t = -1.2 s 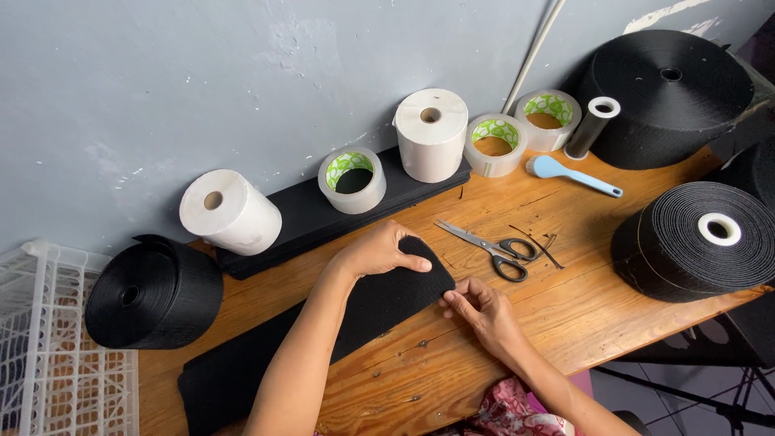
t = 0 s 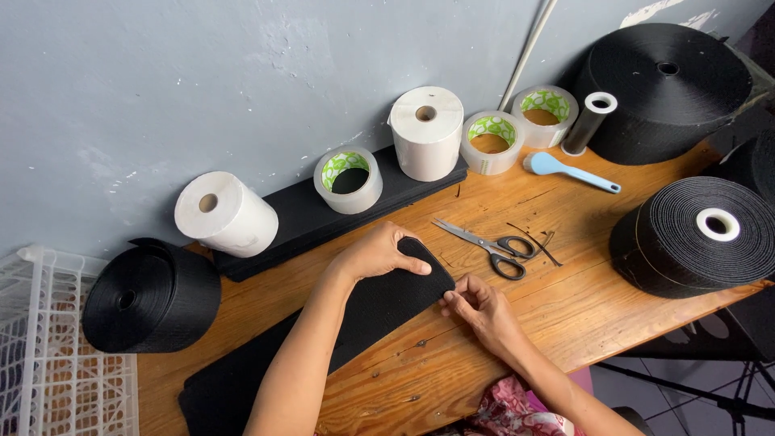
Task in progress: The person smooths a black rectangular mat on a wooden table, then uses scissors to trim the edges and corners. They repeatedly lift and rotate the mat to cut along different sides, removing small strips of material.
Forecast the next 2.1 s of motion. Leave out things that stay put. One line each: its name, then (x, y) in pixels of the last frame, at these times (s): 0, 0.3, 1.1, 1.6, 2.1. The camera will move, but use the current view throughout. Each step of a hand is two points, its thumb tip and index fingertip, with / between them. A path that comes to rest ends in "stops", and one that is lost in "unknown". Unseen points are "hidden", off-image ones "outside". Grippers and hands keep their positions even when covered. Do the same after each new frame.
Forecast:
right hand: (439, 294)/(441, 301) (440, 296)/(444, 301) (442, 297)/(446, 299) (443, 296)/(447, 299) (452, 296)/(457, 299)

